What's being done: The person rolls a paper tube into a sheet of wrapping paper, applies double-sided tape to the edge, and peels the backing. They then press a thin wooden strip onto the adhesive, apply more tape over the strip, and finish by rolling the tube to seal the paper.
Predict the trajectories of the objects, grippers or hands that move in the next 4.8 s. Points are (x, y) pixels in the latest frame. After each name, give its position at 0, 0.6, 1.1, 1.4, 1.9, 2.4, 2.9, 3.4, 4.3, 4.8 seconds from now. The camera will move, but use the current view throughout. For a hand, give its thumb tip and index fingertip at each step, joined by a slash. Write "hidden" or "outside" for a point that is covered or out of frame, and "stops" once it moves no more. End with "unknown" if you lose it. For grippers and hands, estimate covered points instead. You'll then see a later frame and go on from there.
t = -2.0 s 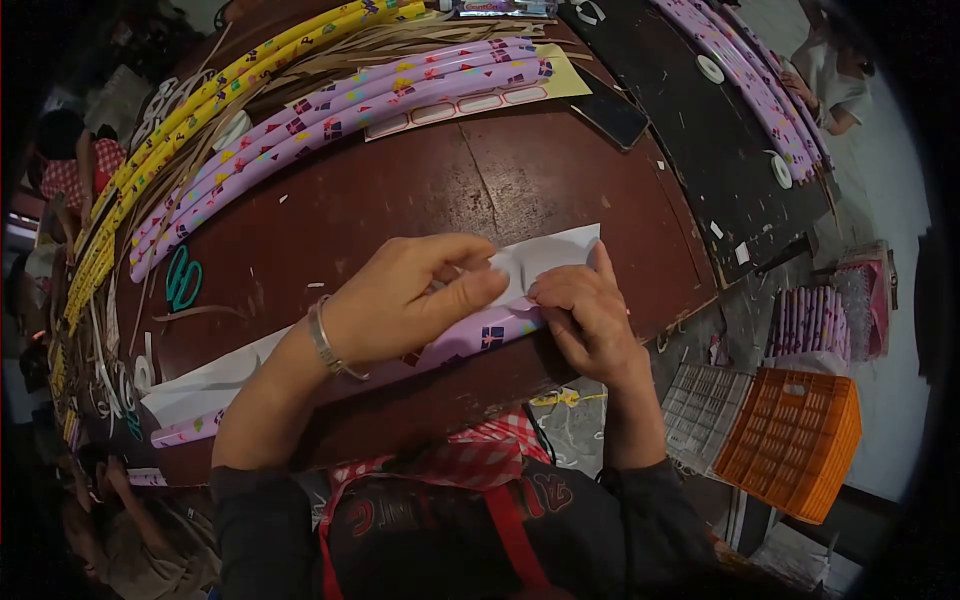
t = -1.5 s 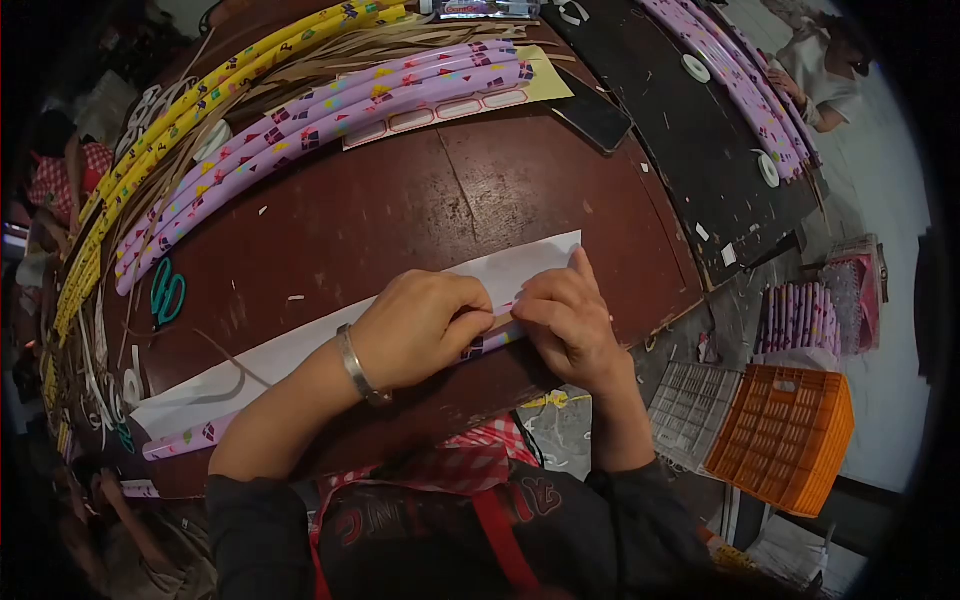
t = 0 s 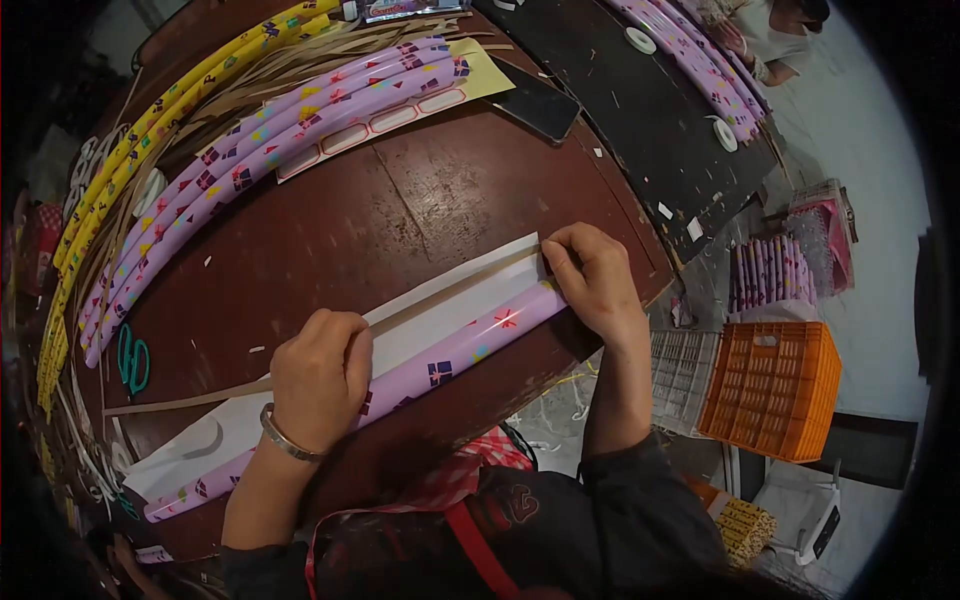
thin brown wooden strip: (360, 334) (364, 332) (363, 332) (362, 332) (361, 333) (351, 338) (352, 339) (353, 340) (349, 339) (337, 349)
right hand: (548, 246)/(551, 245) (539, 239)/(546, 238) (539, 238)/(545, 237) (537, 239)/(545, 237) (536, 239)/(544, 236) (538, 237)/(551, 236) (536, 234)/(550, 236) (537, 235)/(550, 235) (419, 370)/(426, 331) (391, 389)/(394, 339)

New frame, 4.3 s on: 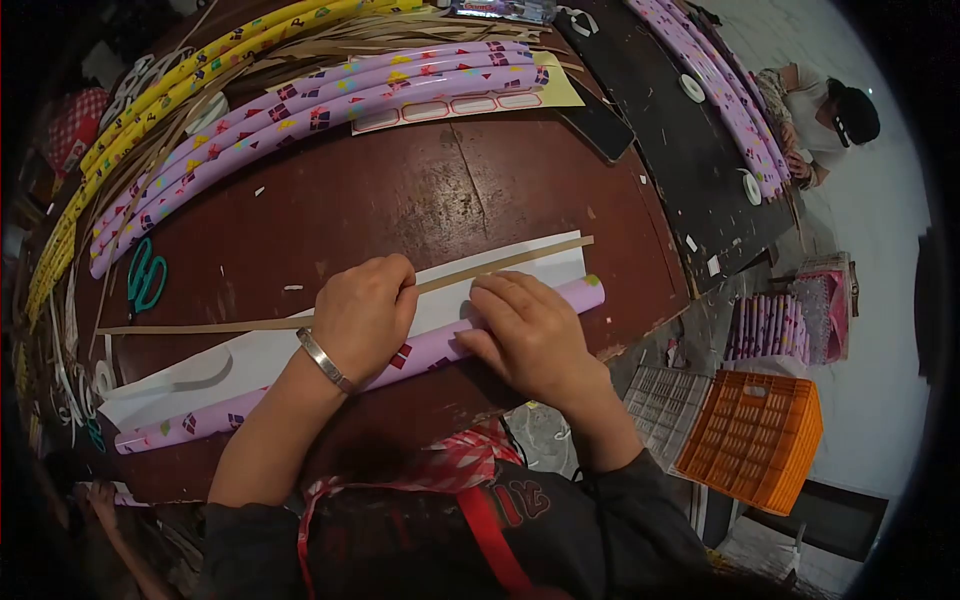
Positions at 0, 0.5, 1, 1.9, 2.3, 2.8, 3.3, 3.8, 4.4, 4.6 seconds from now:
purple patterned wrapping paper roll: (401, 355) (399, 356) (399, 356) (457, 347) (459, 345) (459, 344) (462, 343) (464, 345) (426, 364) (423, 365)
thin brown wooden strip: (394, 295) (382, 302) (381, 313) (380, 310) (380, 308) (380, 308) (382, 306) (401, 306) (372, 316) (372, 317)
white tape backing strip: (223, 372) (223, 372) (211, 377) (135, 355) (135, 358) (134, 360) (133, 360) (144, 373) (139, 391) (140, 389)
left hand: (409, 288)/(403, 286) (410, 294)/(401, 291) (366, 334)/(364, 321) (250, 353)/(247, 349) (252, 348)/(243, 349) (253, 341)/(243, 344) (257, 343)/(246, 346) (283, 340)/(273, 342) (267, 364)/(253, 355) (265, 363)/(249, 353)
right hand: (463, 335)/(479, 298) (429, 351)/(444, 302) (431, 350)/(439, 303) (486, 341)/(490, 296) (488, 343)/(492, 296) (488, 342)/(492, 297) (491, 339)/(497, 300) (464, 367)/(461, 310) (334, 410)/(314, 361) (331, 411)/(313, 363)

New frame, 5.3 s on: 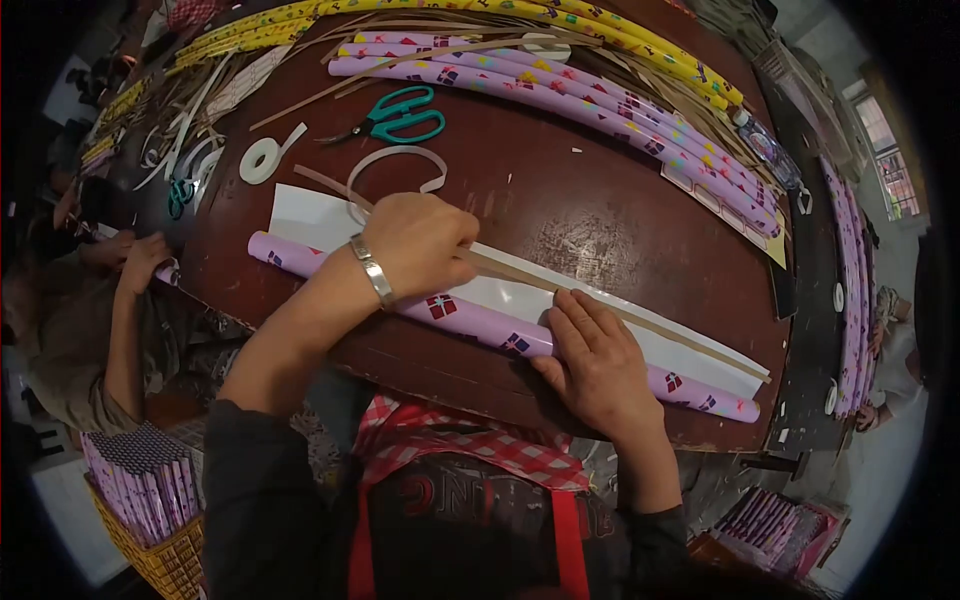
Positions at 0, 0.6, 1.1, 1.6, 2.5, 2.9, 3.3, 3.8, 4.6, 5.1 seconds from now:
purple patterned wrapping paper roll: (465, 313) (446, 306) (443, 307) (443, 307) (443, 307) (443, 307) (443, 308) (443, 308) (443, 309) (495, 326)
thin brown wooden strip: (483, 262) (464, 257) (461, 255) (462, 257) (465, 261) (466, 252) (463, 254) (461, 254) (461, 253) (506, 270)
white tape backing strip: (365, 162) (341, 165) (311, 116) (296, 124) (304, 112) (304, 112) (269, 127) (263, 130) (253, 153) (281, 171)
left hand: (464, 270)/(449, 249) (347, 231)/(317, 212) (325, 209)/(291, 199) (260, 184)/(232, 189) (443, 267)/(442, 249) (436, 249)/(429, 234) (408, 229)/(407, 225) (396, 226)/(391, 222) (390, 224)/(389, 222) (402, 241)/(401, 238)

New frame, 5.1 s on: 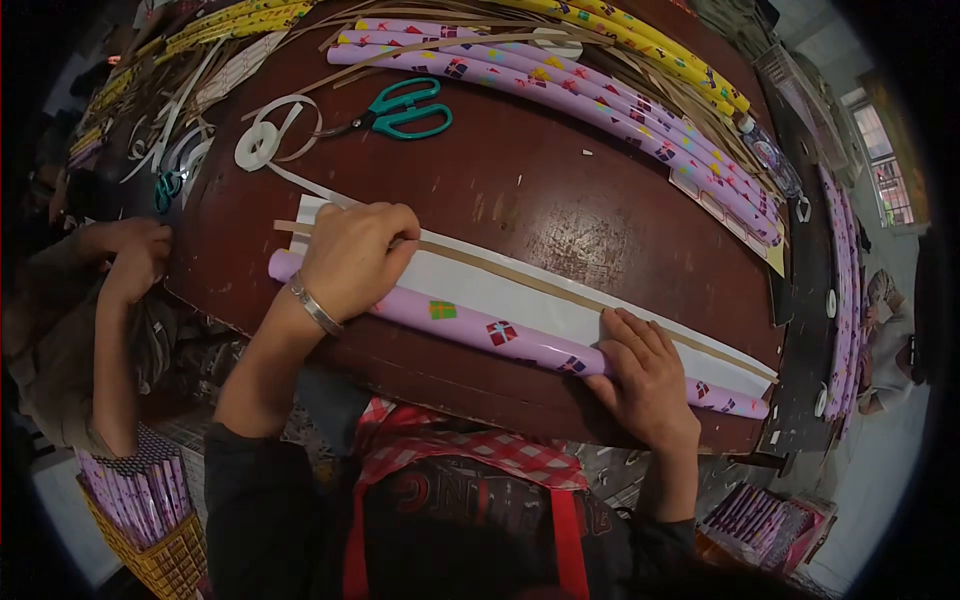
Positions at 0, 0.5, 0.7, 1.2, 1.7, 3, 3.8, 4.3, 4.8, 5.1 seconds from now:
purple patterned wrapping paper roll: (501, 331) (551, 352) (553, 349) (548, 345) (549, 343) (550, 343) (547, 342) (554, 348) (527, 336) (533, 343)
thin brown wooden strip: (516, 276) (568, 297) (571, 298) (565, 294) (563, 291) (562, 292) (559, 292) (562, 290) (523, 270) (525, 272)
white tape backing strip: (278, 167) (285, 173) (283, 171) (284, 177) (349, 132) (363, 128) (360, 125) (359, 125) (331, 128) (319, 129)
left hand: (407, 244)/(406, 240) (465, 263)/(463, 259) (461, 257)/(459, 255) (453, 240)/(443, 238) (349, 202)/(337, 202) (421, 255)/(409, 240) (410, 260)/(402, 247) (410, 248)/(410, 249) (351, 280)/(355, 273) (359, 307)/(363, 303)
right hand: (590, 377)/(609, 347) (545, 390)/(565, 332) (501, 369)/(520, 306) (482, 351)/(496, 300) (484, 353)/(495, 300) (486, 353)/(496, 302) (483, 354)/(496, 303) (508, 358)/(512, 316) (484, 350)/(481, 308) (488, 362)/(491, 322)

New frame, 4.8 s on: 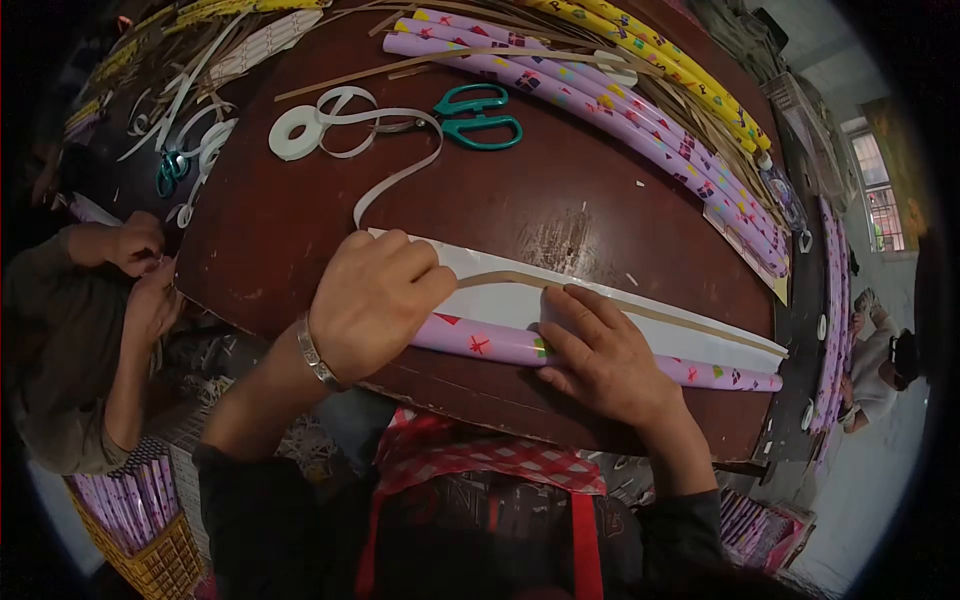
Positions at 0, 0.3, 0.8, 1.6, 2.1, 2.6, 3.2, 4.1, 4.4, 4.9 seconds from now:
white tape backing strip: (437, 132) (429, 133) (440, 134) (427, 141) (422, 136) (415, 143) (388, 177) (385, 193) (394, 199) (369, 188)
left hand: (426, 299)/(433, 293) (429, 327)/(435, 324) (422, 278)/(415, 268) (365, 245)/(352, 247) (335, 234)/(321, 236) (310, 233)/(297, 235) (355, 272)/(340, 244) (364, 273)/(350, 267) (371, 283)/(362, 278) (354, 261)/(344, 255)

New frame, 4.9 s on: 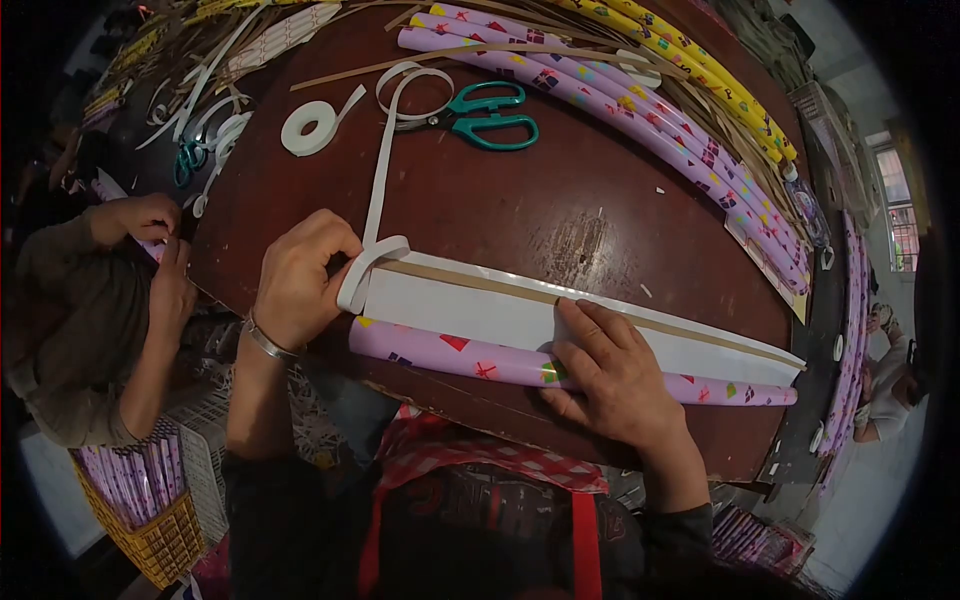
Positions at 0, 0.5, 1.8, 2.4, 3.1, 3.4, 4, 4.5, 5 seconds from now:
white tape backing strip: (378, 187) (369, 183) (344, 172) (344, 168) (354, 163) (353, 170) (317, 176) (312, 189) (299, 201)
left hand: (361, 260)/(351, 254) (434, 293)/(425, 271) (379, 286)/(369, 278) (367, 264)/(356, 264) (369, 249)/(355, 251) (367, 258)/(355, 258) (373, 249)/(359, 252) (383, 268)/(369, 264) (376, 277)/(370, 252)

